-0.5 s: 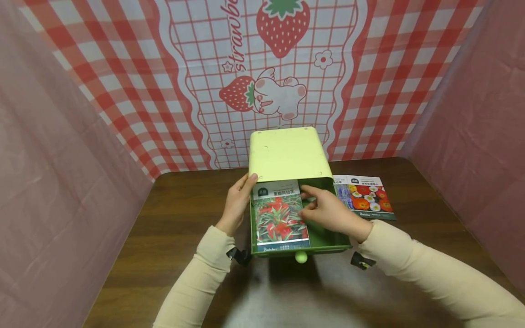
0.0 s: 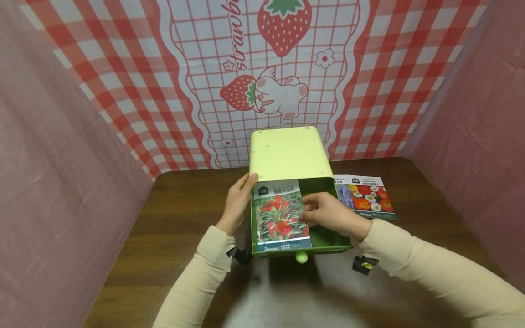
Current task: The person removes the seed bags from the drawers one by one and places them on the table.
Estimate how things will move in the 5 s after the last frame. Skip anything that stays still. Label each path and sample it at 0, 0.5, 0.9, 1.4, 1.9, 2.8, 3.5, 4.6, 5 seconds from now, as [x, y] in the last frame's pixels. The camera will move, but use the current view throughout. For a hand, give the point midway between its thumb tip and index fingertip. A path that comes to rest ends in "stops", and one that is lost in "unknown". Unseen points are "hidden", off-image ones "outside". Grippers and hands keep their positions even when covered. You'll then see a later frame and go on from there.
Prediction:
red flower seed packet: [281, 216] [281, 216] [285, 214] [291, 213] [294, 223] [327, 187] [375, 153] [395, 174] [395, 186]
right hand: [305, 207] [304, 210] [307, 202] [314, 200] [318, 211] [351, 179] [399, 148] [421, 173] [420, 183]

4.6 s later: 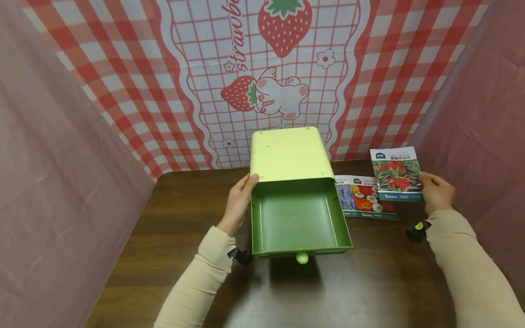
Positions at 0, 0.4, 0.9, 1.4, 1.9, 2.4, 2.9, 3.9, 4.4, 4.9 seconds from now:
red flower seed packet: [397, 174] [396, 186] [397, 193] [394, 193] stops
right hand: [423, 173] [422, 183] [423, 188] [420, 190] [416, 195] [412, 196] [410, 196] [375, 171] [353, 199] [336, 243]

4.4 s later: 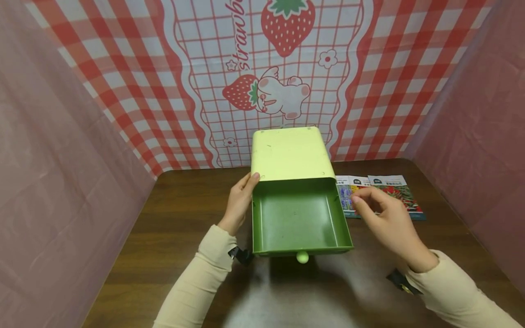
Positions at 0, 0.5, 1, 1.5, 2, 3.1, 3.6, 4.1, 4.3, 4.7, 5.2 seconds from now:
green drawer with round knob: [300, 219] [300, 219] [300, 219] [300, 219] [301, 219] [301, 215] [299, 207] [297, 201] [296, 197] [295, 194] [294, 190]
right hand: [355, 200] [337, 242] [322, 261] [311, 261] [303, 259] [302, 244] [299, 227] [297, 212] [297, 207] [295, 200] [294, 193]

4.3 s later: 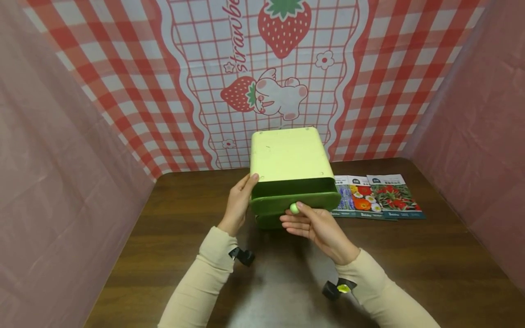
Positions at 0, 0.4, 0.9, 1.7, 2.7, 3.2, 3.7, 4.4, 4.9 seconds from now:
green drawer with round knob: [271, 217] [271, 217] [271, 217] [271, 217] [271, 217] [292, 204] [294, 209] [295, 215] [296, 223]
right hand: [296, 207] [294, 201] [293, 194] [295, 191] [295, 209] [292, 208] [293, 212] [295, 226] [297, 240]

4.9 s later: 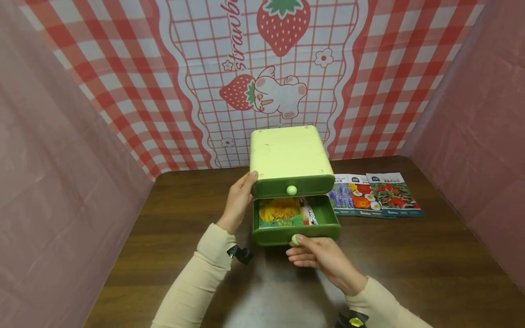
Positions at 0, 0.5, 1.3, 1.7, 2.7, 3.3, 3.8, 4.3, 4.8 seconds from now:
yellow sunflower seed packet: [281, 213] [281, 213] [281, 213] [281, 213] [281, 213] [281, 213] [281, 213] [281, 213] [282, 226]
right hand: [297, 239] [299, 252] [300, 265] [300, 267] [324, 251] [321, 207] [299, 213] [296, 217] [294, 220]

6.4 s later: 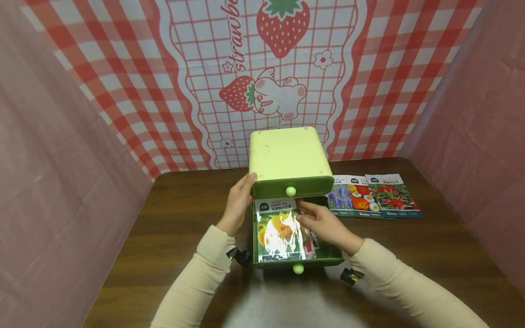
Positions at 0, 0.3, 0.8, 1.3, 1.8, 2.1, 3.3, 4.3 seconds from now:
yellow sunflower seed packet: [279, 230] [278, 230] [279, 229] [279, 229] [281, 226] [284, 225] [325, 246] [377, 210]
right hand: [302, 208] [304, 210] [300, 226] [302, 230] [301, 224] [303, 223] [342, 238] [396, 210]

